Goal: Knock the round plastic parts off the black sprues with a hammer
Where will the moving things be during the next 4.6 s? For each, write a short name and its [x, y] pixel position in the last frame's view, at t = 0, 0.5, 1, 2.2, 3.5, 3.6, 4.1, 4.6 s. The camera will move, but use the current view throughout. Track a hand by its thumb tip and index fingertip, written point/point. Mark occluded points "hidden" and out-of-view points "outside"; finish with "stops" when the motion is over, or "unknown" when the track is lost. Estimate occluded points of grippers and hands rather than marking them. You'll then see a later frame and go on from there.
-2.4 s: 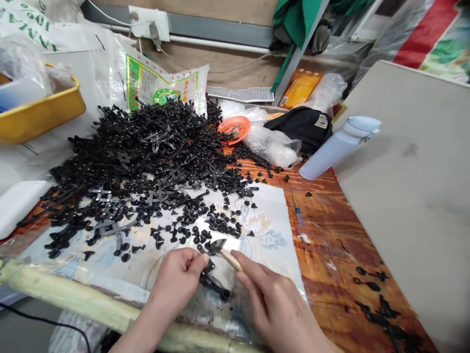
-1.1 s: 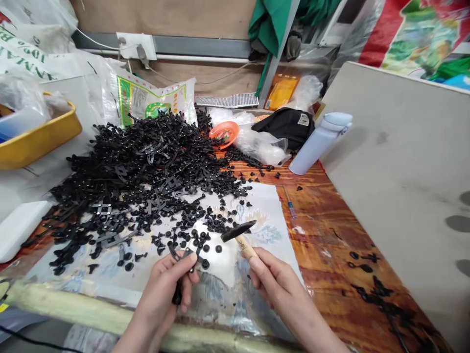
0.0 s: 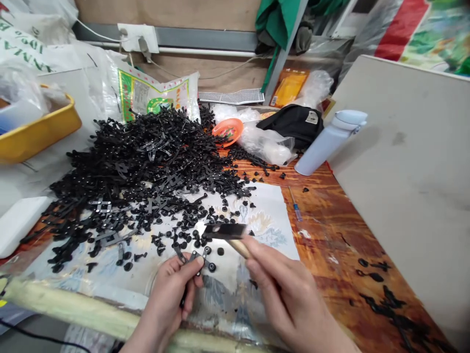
small hammer with wooden handle: [241, 249] [251, 246] [249, 265] [239, 236] [226, 235] [224, 235] [221, 239] [242, 267]
black plastic sprue with branching arms: [188, 269] [192, 267] [179, 270] [202, 272] [204, 270] stops
left hand: [204, 255]/[197, 279] [208, 256]/[199, 281] [193, 257]/[184, 273] [215, 263]/[205, 281] [213, 261]/[211, 291] [214, 262]/[210, 292] [215, 261]/[207, 285] [216, 261]/[205, 280]
right hand: [247, 268]/[228, 238] [252, 261]/[236, 236] [245, 271]/[239, 253] [241, 246]/[242, 252] [244, 246]/[244, 254] [244, 247]/[244, 254] [252, 254]/[238, 239] [265, 286]/[243, 251]

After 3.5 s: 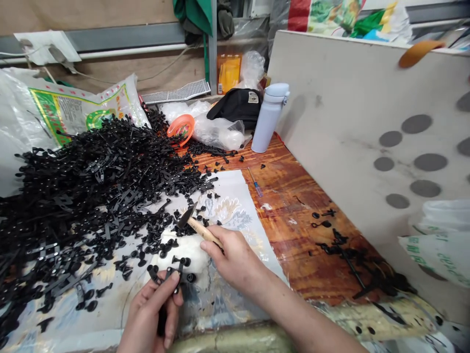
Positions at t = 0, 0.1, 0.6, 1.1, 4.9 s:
small hammer with wooden handle: [206, 233] [204, 234] [197, 239] [202, 262] [262, 234]
left hand: [177, 269]/[179, 300] [178, 269]/[179, 300] [179, 268]/[176, 295] [178, 268]/[172, 291] unknown
right hand: [205, 243]/[206, 250] [205, 244]/[206, 250] [206, 250]/[194, 239] [223, 276]/[196, 250] unknown

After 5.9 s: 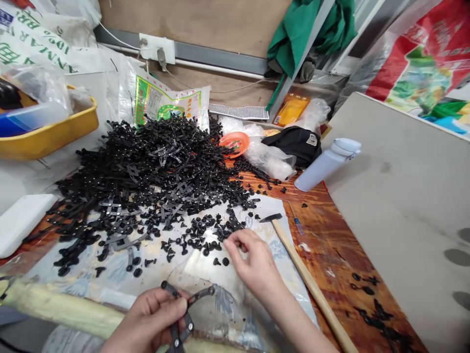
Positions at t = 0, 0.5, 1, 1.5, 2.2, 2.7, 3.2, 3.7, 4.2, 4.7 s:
small hammer with wooden handle: [303, 271] [303, 271] [303, 271] [287, 245] [303, 272] [303, 272] [303, 272] [303, 272] [303, 272] [288, 245]
black plastic sprue with branching arms: hidden [184, 308] [183, 305] [191, 292] [179, 294] [183, 297] [174, 290] [149, 280] [159, 286] [191, 293]
right hand: [226, 248]/[224, 251] [226, 253]/[221, 252] [217, 254]/[212, 256] [279, 242]/[282, 237] [210, 267]/[208, 272] [217, 258]/[216, 270] [192, 308]/[189, 305] [186, 296]/[180, 295] [213, 258]/[211, 266] [283, 245]/[290, 238]

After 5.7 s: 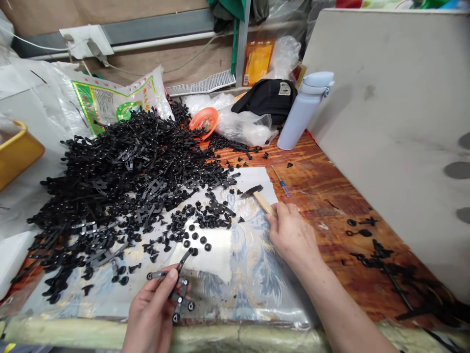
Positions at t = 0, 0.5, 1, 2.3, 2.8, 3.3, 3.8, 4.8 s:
small hammer with wooden handle: [267, 208] [267, 209] [225, 244] [214, 254] [233, 243] [238, 248] stops
black plastic sprue with branching arms: [178, 286] [180, 287] [178, 284] [167, 291] [164, 285] [193, 270] [202, 269] [202, 267]
left hand: [179, 271]/[177, 266] [183, 271]/[178, 267] [182, 267]/[180, 268] [179, 265]/[174, 278] [173, 262]/[162, 284] [201, 254]/[199, 272] [210, 253]/[201, 275] [208, 255]/[199, 276]
right hand: [271, 215]/[273, 213] [271, 216]/[271, 213] [235, 254]/[222, 249] [228, 270]/[206, 243] [240, 253]/[226, 231] [251, 262]/[233, 241] [253, 262]/[234, 238] [255, 262]/[237, 239]

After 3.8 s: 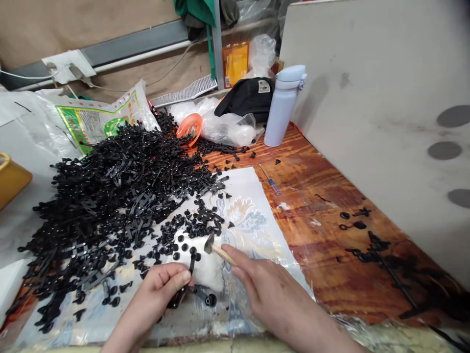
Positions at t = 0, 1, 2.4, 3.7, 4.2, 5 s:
small hammer with wooden handle: [225, 256] [224, 256] [209, 263] [220, 247] [193, 249] [209, 235]
black plastic sprue with branching arms: [188, 284] [190, 282] [186, 289] [175, 290] [179, 291] [187, 288]
left hand: [195, 266]/[189, 290] [195, 269]/[187, 291] [193, 272]/[188, 291] [175, 275]/[176, 292] [177, 274]/[177, 297] [187, 268]/[185, 292]
right hand: [240, 271]/[220, 247] [242, 272]/[224, 248] [229, 273]/[207, 250] [209, 270]/[209, 262] [199, 266]/[194, 266] [213, 242]/[219, 262]

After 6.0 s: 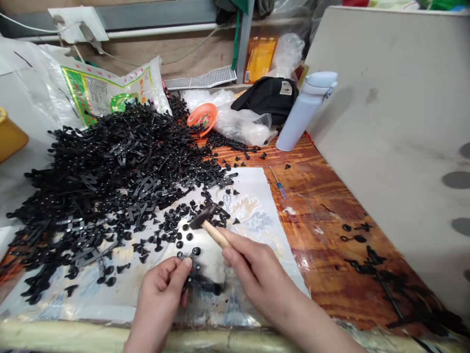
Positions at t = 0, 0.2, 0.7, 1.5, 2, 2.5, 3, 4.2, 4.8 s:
small hammer with wooden handle: [218, 237] [221, 254] [227, 255] [223, 232] [202, 244] [190, 239] [218, 230] [217, 231] [219, 249]
black plastic sprue with branching arms: [193, 276] [193, 277] [193, 276] [190, 285] [171, 306] [156, 295] [169, 279] [178, 276] [174, 275]
left hand: [193, 257]/[185, 283] [192, 256]/[184, 284] [191, 256]/[181, 283] [191, 265]/[178, 290] [150, 332]/[179, 285] [170, 272]/[163, 290] [182, 258]/[173, 275] [191, 257]/[178, 269] [186, 255]/[176, 273]
right hand: [228, 249]/[215, 242] [239, 272]/[219, 240] [237, 276]/[216, 242] [212, 252]/[211, 246] [176, 273]/[192, 274] [193, 249]/[190, 252] [211, 243]/[214, 248] [219, 240]/[224, 257] [234, 270]/[210, 239]

